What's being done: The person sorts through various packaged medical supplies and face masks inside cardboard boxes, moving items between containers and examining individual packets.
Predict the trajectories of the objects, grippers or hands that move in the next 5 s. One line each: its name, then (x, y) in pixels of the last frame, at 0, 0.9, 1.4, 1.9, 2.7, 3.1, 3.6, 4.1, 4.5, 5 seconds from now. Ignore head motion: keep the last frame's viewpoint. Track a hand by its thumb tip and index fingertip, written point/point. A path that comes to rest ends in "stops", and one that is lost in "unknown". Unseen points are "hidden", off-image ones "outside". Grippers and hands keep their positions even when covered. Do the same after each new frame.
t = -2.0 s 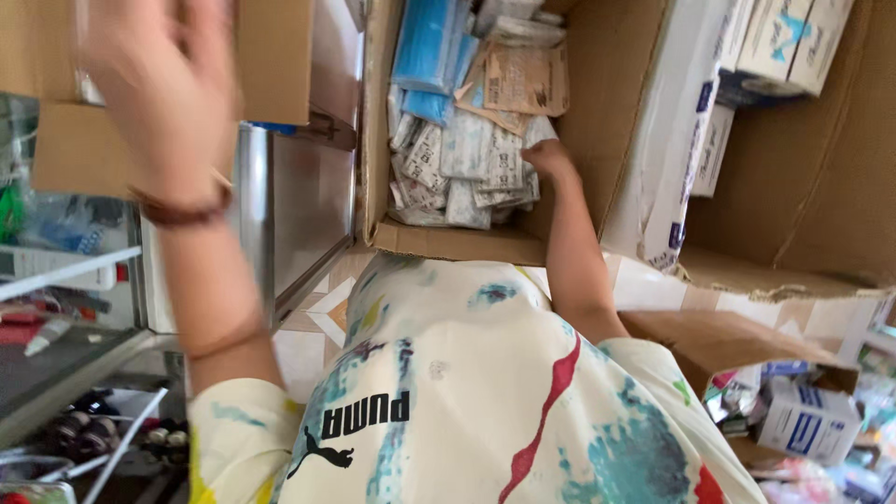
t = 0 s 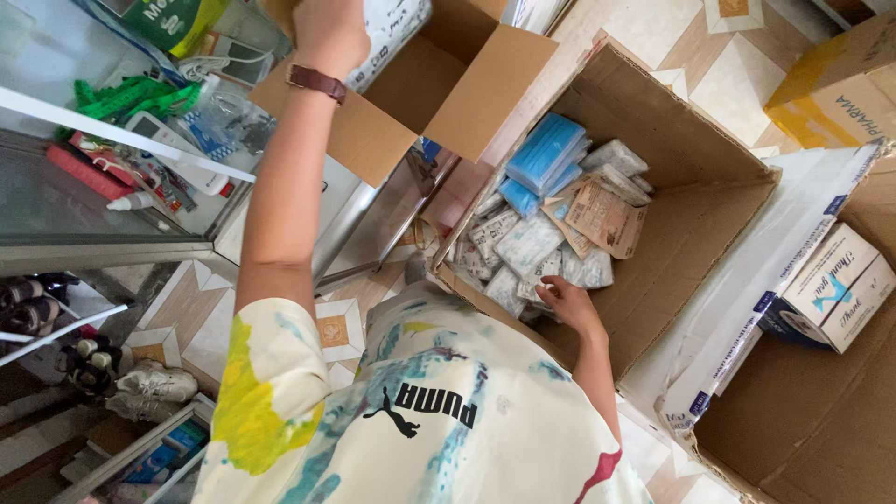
panda-print mask packet: (392, 31) hidden hidden (371, 65) (371, 65) (371, 65) (371, 65) hidden hidden hidden
blue-patterned white mask packet: (528, 244) (528, 244) (528, 244) (528, 244) (548, 239) (570, 266) (588, 266) (386, 44) (390, 45) (398, 59)
right hand: (538, 288)/(544, 280) (538, 291)/(545, 279) (562, 266)/(568, 267) (562, 244)/(564, 250) (589, 258)/(585, 254) (601, 280)/(607, 261) (588, 287)/(593, 261) (534, 279)/(533, 269) (524, 288)/(527, 273) (522, 288)/(526, 274)

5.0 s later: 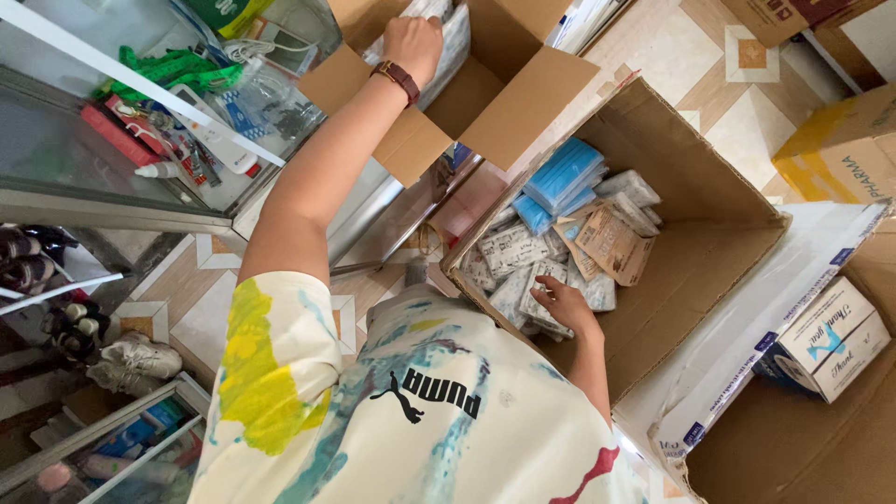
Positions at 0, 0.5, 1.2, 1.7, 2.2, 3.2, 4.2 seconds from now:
blue-patterned white mask packet: (445, 50) (446, 52) (488, 56) stops
blue-patterned white mask packet: (599, 291) (599, 291) (599, 278) (566, 276) (556, 265) (566, 235) (591, 263)
left hand: (429, 34)/(426, 33) (411, 27)/(411, 20) (580, 262)/(583, 256) (564, 246)/(566, 242) (560, 250)/(562, 246) (559, 236)/(559, 212) (573, 232)/(597, 218)
right hand: (533, 291)/(538, 278) (533, 291)/(538, 278) (574, 286)/(577, 286) (588, 287)/(590, 282) (571, 275)/(574, 279) (585, 261)/(582, 261) (609, 291)/(614, 277)

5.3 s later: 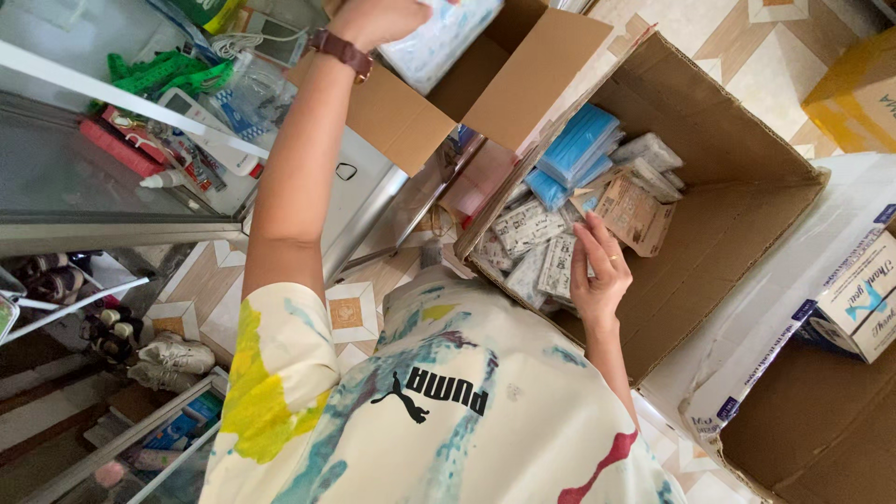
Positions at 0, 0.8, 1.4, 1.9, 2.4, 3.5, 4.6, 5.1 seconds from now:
blue-patterned white mask packet: (437, 38) (447, 41) (454, 43) stops
panda-print mask packet: (561, 266) (561, 266) (561, 266) (568, 262) (611, 234) (484, 44) (491, 65) (491, 65)
right hand: (582, 239)/(580, 226) (584, 270)/(588, 255) (589, 257)/(604, 255) (563, 261)/(579, 267) (616, 252)/(618, 240) (622, 250)/(623, 241) (653, 247)/(658, 239) (603, 265)/(611, 269)

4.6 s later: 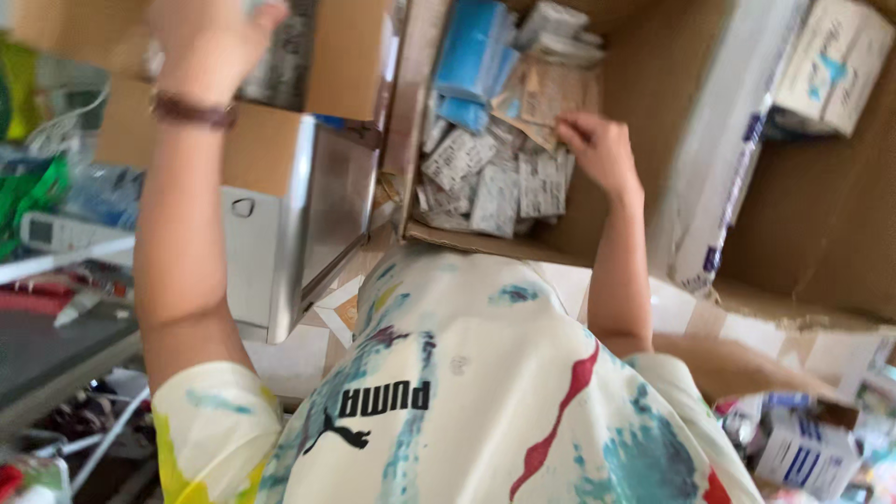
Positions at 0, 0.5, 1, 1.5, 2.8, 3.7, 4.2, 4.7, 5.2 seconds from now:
panda-print mask packet: (542, 183) (541, 173) (535, 176) (530, 155) (560, 143) (542, 176) (514, 137) (266, 20) (314, 12)
right hand: (557, 130)/(560, 118) (543, 162)/(554, 161) (528, 175)/(535, 177) (544, 181)/(561, 144) (588, 194)/(623, 157) (560, 167)/(566, 144) (576, 157)/(575, 128) (520, 175)/(509, 168) (505, 176)/(496, 170)

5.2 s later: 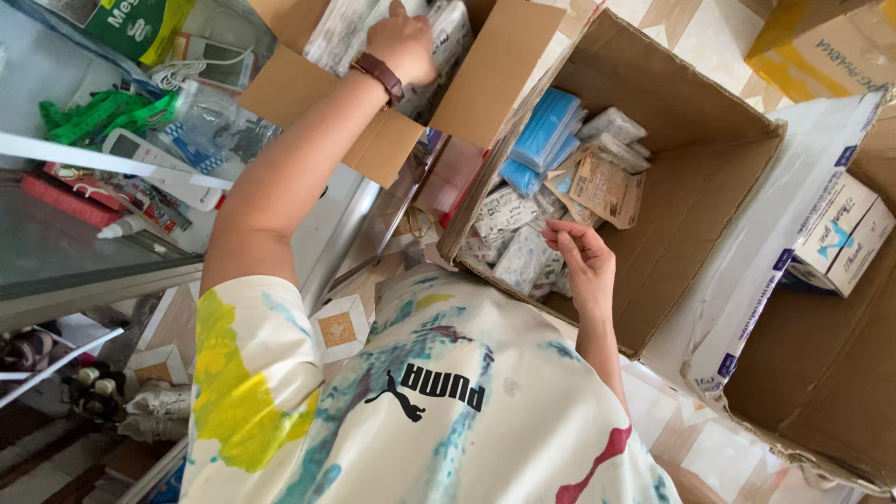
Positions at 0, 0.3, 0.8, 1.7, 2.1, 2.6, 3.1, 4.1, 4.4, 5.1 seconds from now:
blue-patterned white mask packet: (522, 259) (522, 259) (522, 259) (529, 248) (534, 233) (592, 209) (636, 258) (660, 263) (671, 290) (661, 298)
right hand: (563, 232)/(554, 225) (565, 231)/(557, 223) (592, 220)/(593, 214) (509, 253)/(514, 253) (535, 228)/(533, 239) (583, 248)/(603, 233) (617, 264)/(631, 247) (631, 281)/(653, 275) (641, 297)/(667, 289) (644, 301)/(658, 297)

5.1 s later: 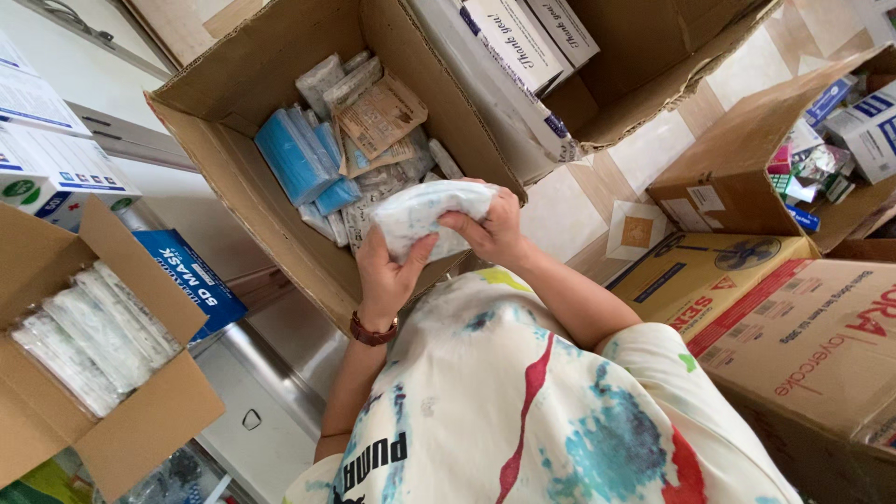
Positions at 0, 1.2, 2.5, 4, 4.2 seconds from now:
blue-patterned white mask packet: (427, 218) (393, 212) (375, 209) (377, 290) (433, 300)
left hand: (431, 238)/(409, 211) (412, 256)/(385, 216) (394, 257)/(360, 220) (374, 305)/(426, 284) (438, 304)/(480, 290)
right hand: (437, 221)/(441, 204) (425, 220)/(429, 204) (435, 223)/(427, 218) (432, 351)/(419, 331) (475, 332)/(467, 319)

